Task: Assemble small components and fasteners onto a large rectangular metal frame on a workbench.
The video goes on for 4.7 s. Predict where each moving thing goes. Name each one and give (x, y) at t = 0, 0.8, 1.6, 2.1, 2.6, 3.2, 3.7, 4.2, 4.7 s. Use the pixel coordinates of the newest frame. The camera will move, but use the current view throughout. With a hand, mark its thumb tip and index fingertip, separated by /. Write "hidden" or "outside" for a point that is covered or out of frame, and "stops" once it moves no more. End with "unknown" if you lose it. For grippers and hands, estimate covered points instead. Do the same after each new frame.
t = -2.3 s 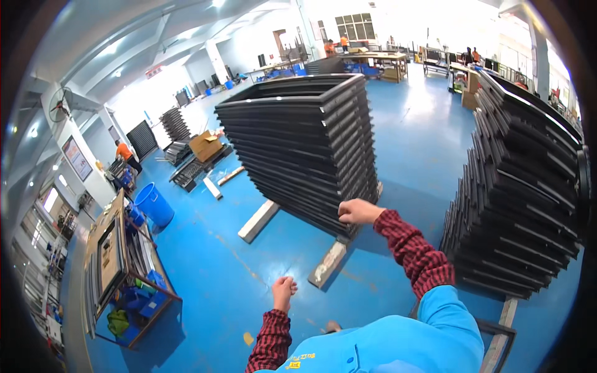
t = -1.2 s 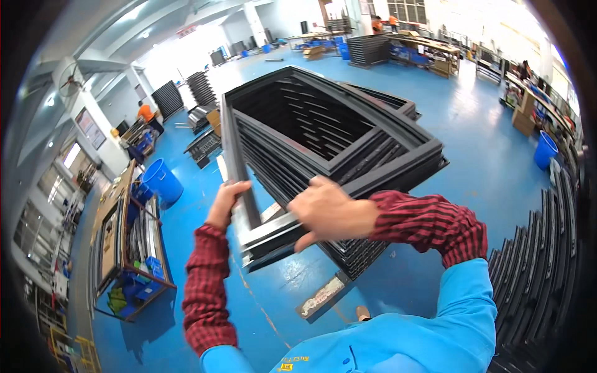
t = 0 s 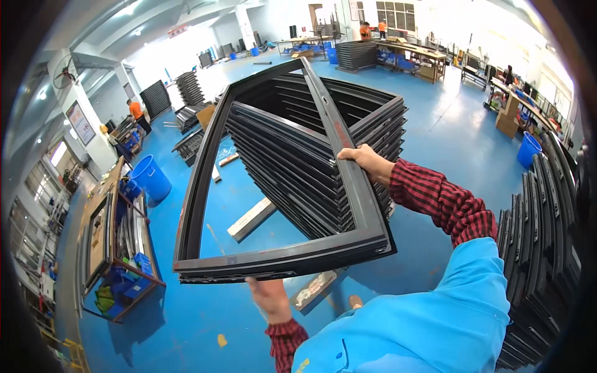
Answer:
large dark rectangular metal frame: (285, 173) (243, 181) (246, 208) outside outside hidden hidden hidden hidden
left hand: (231, 280)/(245, 262) (154, 281)/(164, 278) (228, 340)/(229, 340) outside unknown
right hand: (340, 154)/(347, 161) (309, 83)/(323, 91) (292, 85)/(289, 94) (242, 239)/(237, 245) outside unknown

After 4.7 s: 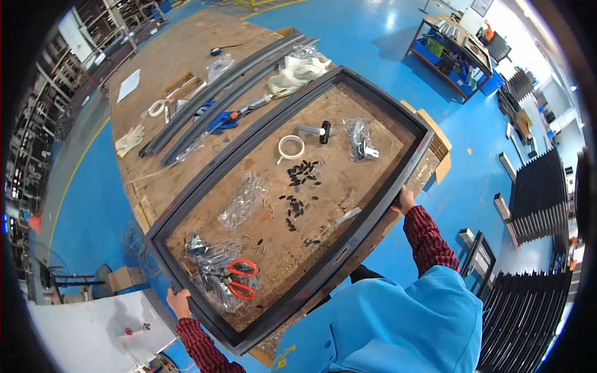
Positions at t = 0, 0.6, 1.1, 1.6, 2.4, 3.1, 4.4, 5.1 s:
large dark rectangular metal frame: (294, 200) (301, 180) (301, 180) (301, 180) (301, 180) (301, 180) (301, 180) (312, 177)
gray and black window handle: (317, 131) (307, 133) (382, 91) (414, 126) (434, 127) (422, 142) hidden hidden
handle in a clear plastic bag: (360, 140) (360, 140) (360, 140) (356, 143) (429, 126) (424, 149) hidden hidden
left hand: (185, 294)/(181, 287) (232, 300)/(218, 298) (353, 181)/(344, 175) (346, 141)/(339, 140) (410, 102)/(403, 94) (366, 136)/(360, 135) (407, 122)/(404, 119) (404, 167)/(399, 161)
right hand: (401, 179)/(397, 186) (316, 140)/(316, 125) (378, 99)/(375, 103) (412, 135)/(410, 139) (433, 132)/(430, 133) (422, 148)/(422, 149) (409, 153)/(412, 150) (429, 140)/(426, 140)

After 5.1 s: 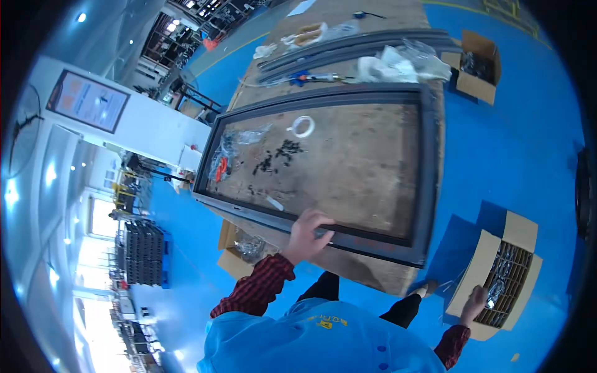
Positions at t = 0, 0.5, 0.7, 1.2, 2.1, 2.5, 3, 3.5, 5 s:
large dark rectangular metal frame: (317, 166) (321, 170) (320, 169) (332, 176) stops
empty clear plastic bag: (254, 135) (254, 135) (254, 135) (254, 135) (201, 223) hidden hidden hidden hidden
red-handled scissors: (221, 168) (221, 168) (221, 168) (236, 167) (227, 163) stops
gray and black window handle: hidden (224, 142) (224, 142) (224, 142) (236, 140) (240, 137) (226, 136) (223, 158) (281, 179)
clear plastic handle wrapper: hidden (223, 144) (223, 144) (223, 144) (235, 142) (238, 139) (225, 138) (223, 161) (287, 174)
small blade with white grip: (274, 202) (274, 202) (274, 202) (274, 202) (274, 202) (274, 202) (274, 202) (274, 202) (311, 179)
left hand: (331, 231)/(334, 222) (280, 229)/(275, 217) (260, 218)/(258, 205) (233, 176)/(229, 174) (194, 234)/(192, 237) (216, 161)/(215, 158) (237, 135)/(243, 136) (227, 164)/(230, 149) (275, 186)/(282, 186)
right hand: (473, 284)/(474, 281) (341, 251)/(348, 241) (334, 256)/(342, 244) (241, 152)/(242, 145) (250, 142)/(253, 136) (255, 136)/(258, 137) (239, 135)/(239, 135) (244, 156)/(239, 153) (324, 183)/(328, 182)

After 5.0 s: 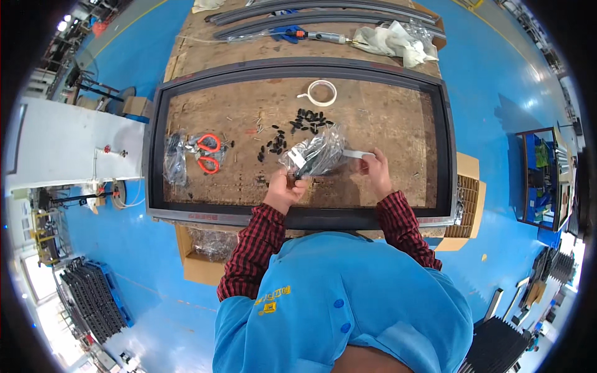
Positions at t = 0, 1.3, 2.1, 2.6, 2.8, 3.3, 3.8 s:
gray and black window handle: (306, 159) (316, 141) (313, 157) (325, 161) stops
clear plastic handle wrapper: (317, 152) (319, 138) (316, 162) (329, 168) stops
small blade with white grip: (357, 155) (357, 148) (354, 157) (366, 164) (352, 170) (344, 170) (376, 180)
left hand: (291, 169)/(300, 166) (298, 141)/(306, 149) (308, 151)/(310, 148) (319, 157)/(315, 152) (322, 158)/(316, 151) (321, 162)/(310, 152) (319, 160)/(309, 153)
right hand: (363, 157)/(361, 154) (315, 165)/(318, 155) (357, 148)/(352, 138) (372, 172)/(371, 163) (358, 176)/(358, 169) (353, 174)/(354, 170) (388, 188)/(388, 183)

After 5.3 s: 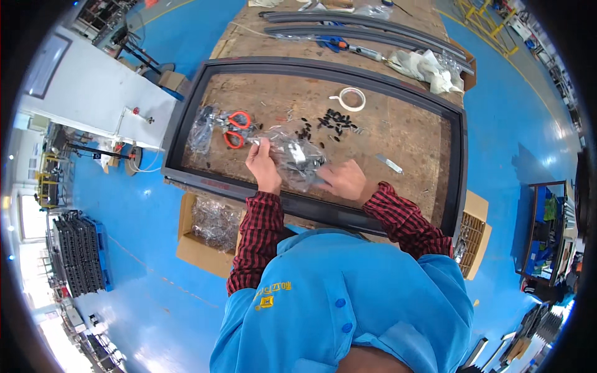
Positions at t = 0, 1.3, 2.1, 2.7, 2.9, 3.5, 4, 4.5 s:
gray and black window handle: (306, 163) (269, 140) (274, 139) stops
clear plastic handle wrapper: (290, 156) (176, 220) hidden hidden hidden hidden hidden hidden
left hand: (268, 143)/(269, 144) (158, 216)/(161, 219) (263, 200)/(266, 194) (256, 198)/(256, 194) (256, 196)/(255, 193) (270, 196)/(271, 193) (272, 199)/(272, 198) (274, 203)/(274, 201)
right hand: (320, 184)/(321, 174) (277, 150)/(278, 146) (302, 212)/(302, 207) (279, 206)/(279, 203) (277, 202)/(279, 201) (277, 196)/(279, 192) (285, 202)/(286, 199) (284, 202)/(285, 200)

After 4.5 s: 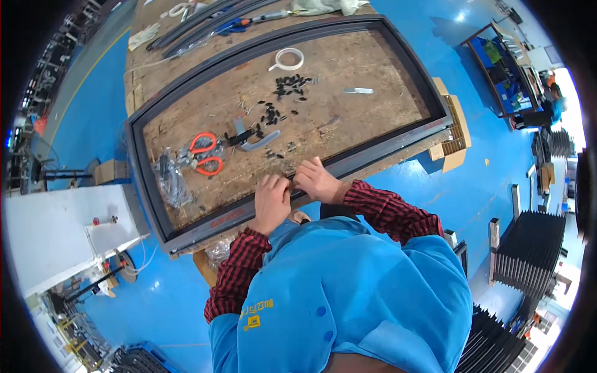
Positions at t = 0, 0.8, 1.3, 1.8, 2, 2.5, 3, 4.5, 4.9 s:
small blade with white grip: (358, 90) (354, 94) (329, 173) (313, 170) (306, 186) (260, 204) (285, 146) (326, 136) (326, 136)
strip of clear protective film: hidden hidden (313, 172) (278, 189) (261, 197) (241, 210) hidden hidden hidden
left hand: (290, 192)/(289, 190) (307, 187)/(296, 189) (306, 174)/(301, 180) (291, 165)/(291, 171) (246, 179)/(246, 184) (222, 205)/(224, 211) (202, 263)/(206, 262) (190, 238)/(189, 235) (193, 182)/(191, 178)
right hand: (298, 185)/(297, 182) (359, 96)/(362, 94) (331, 183)/(332, 183) (310, 185)/(312, 182) (311, 200)/(311, 194) (268, 215)/(270, 218) (303, 150)/(303, 153) (249, 11)/(245, 8) (251, 17)/(247, 13)

